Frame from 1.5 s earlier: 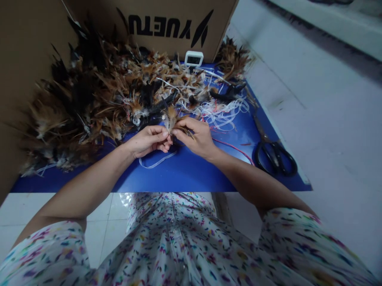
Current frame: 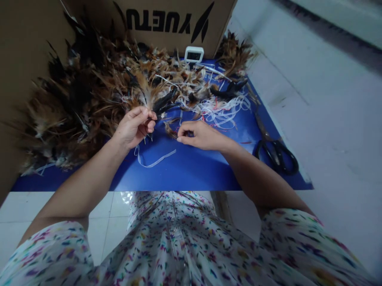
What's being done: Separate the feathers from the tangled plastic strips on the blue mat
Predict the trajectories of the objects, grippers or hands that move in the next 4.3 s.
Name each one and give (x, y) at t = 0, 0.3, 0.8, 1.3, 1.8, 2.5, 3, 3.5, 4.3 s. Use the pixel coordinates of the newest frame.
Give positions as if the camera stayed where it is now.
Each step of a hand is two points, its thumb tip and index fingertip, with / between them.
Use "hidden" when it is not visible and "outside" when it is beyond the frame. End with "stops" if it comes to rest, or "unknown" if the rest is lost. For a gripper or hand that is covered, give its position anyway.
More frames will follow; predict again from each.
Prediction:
small bunch of brown and black feathers: (149, 95) (159, 105) (165, 109) (175, 123) (180, 134) (183, 141) (182, 141) (183, 140) (181, 136)
left hand: (156, 107)/(148, 117) (163, 119)/(157, 125) (166, 124)/(162, 129) (172, 132)/(170, 137) (174, 137)/(168, 144) (175, 141)/(167, 147) (177, 142)/(167, 148) (176, 141)/(167, 148) (175, 138)/(167, 145)
right hand: (178, 139)/(180, 141) (179, 136)/(183, 136) (181, 132)/(185, 131) (172, 132)/(177, 134) (190, 113)/(191, 116) (184, 131)/(183, 137) (184, 132)/(186, 140) (184, 135)/(185, 140) (179, 131)/(181, 133)

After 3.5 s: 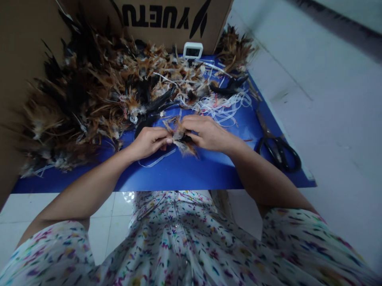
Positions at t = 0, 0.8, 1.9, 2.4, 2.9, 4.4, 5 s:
small bunch of brown and black feathers: (182, 139) (180, 135) (140, 92) (143, 95) (140, 95) (142, 95) (145, 95)
long white plastic strip: (153, 164) (153, 164) (154, 164) (162, 153) (176, 161) (172, 177) (172, 177)
tangle of white and red plastic strips: (223, 105) (223, 105) (223, 105) (223, 105) (223, 105) (211, 107) (209, 108)
left hand: (175, 140)/(167, 147) (174, 137)/(166, 144) (146, 99)/(143, 112) (148, 105)/(145, 113) (145, 104)/(141, 113) (151, 107)/(146, 112) (152, 108)/(147, 113)
right hand: (183, 133)/(184, 139) (178, 129)/(180, 132) (178, 153)/(177, 154) (190, 161)/(190, 163) (212, 167)/(216, 161) (221, 111)/(218, 111) (214, 113)/(213, 116)

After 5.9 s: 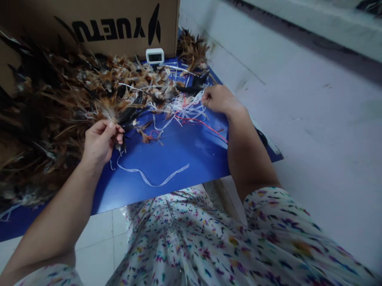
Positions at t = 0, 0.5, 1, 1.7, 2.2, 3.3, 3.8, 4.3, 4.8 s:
tangle of white and red plastic strips: (186, 106) (186, 106) (188, 106) (187, 108) (188, 105) (193, 102) (193, 103) (193, 103) (187, 106)
right hand: (207, 102)/(201, 104) (201, 102)/(199, 104) (200, 88)/(203, 93) (201, 101)/(194, 97) (203, 89)/(198, 88) (209, 65)/(208, 70) (220, 63)/(222, 61) (250, 42)/(253, 44) (191, 97)/(188, 97)

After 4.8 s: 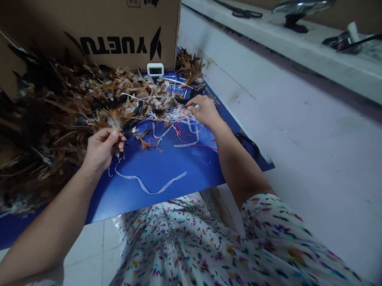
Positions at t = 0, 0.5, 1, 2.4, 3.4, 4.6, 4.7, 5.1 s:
small bunch of brown and black feathers: (114, 122) (117, 123) (118, 123) (119, 124) (119, 123) (126, 124) (126, 124) (132, 127)
tangle of white and red plastic strips: (185, 116) (193, 111) (193, 111) (190, 115) (189, 115) (194, 113) stops
left hand: (122, 134)/(120, 136) (123, 134)/(121, 137) (123, 135)/(121, 138) (124, 135)/(123, 138) (123, 134)/(122, 138) (128, 134)/(127, 140) (128, 134)/(127, 140) (129, 135)/(130, 142)
right hand: (189, 108)/(186, 107) (180, 114)/(174, 112) (178, 112)/(175, 115) (193, 98)/(193, 100) (188, 99)/(192, 105) (175, 117)/(174, 120) (176, 115)/(175, 117) (168, 115)/(163, 116)

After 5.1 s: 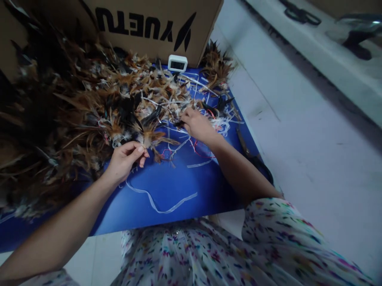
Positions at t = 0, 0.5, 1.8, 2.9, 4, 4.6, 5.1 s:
small bunch of brown and black feathers: (149, 138) (148, 136) (141, 135) (162, 137) (174, 129) (179, 131) (187, 138)
short white plastic strip: hidden hidden hidden (184, 138) (185, 153) (193, 144) (198, 149)
left hand: (146, 149)/(145, 154) (143, 147)/(145, 153) (142, 146)/(143, 149) (168, 155)/(158, 154) (179, 137)/(174, 146) (185, 144)/(177, 150) (189, 149)/(181, 155)
right hand: (185, 123)/(179, 122) (203, 87)/(208, 92) (184, 110)/(181, 112) (191, 147)/(193, 135) (192, 155)/(195, 157) (197, 151)/(203, 144) (190, 145)/(196, 149)

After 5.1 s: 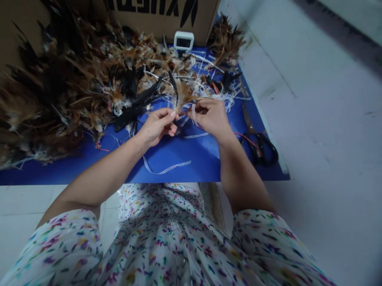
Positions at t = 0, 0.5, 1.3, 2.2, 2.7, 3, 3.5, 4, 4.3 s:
small bunch of brown and black feathers: (180, 98) (177, 97) (181, 98) (169, 89) (173, 93) (174, 94) (162, 76) (169, 80) (181, 91)
short white plastic strip: (193, 114) (186, 115) (186, 117) (180, 101) (180, 114) (179, 117) (180, 99) (181, 103) (179, 115)
left hand: (182, 110)/(175, 119) (178, 109)/(174, 117) (183, 114)/(177, 121) (174, 103)/(167, 110) (176, 109)/(170, 114) (176, 109)/(169, 113) (168, 93)/(160, 103) (173, 98)/(165, 108) (179, 108)/(173, 116)
right hand: (185, 112)/(191, 116) (190, 107)/(185, 111) (194, 105)/(188, 108) (184, 106)/(182, 105) (183, 106)/(184, 113) (181, 111)/(183, 116) (190, 102)/(191, 107) (187, 107)/(189, 112) (183, 110)/(185, 115)

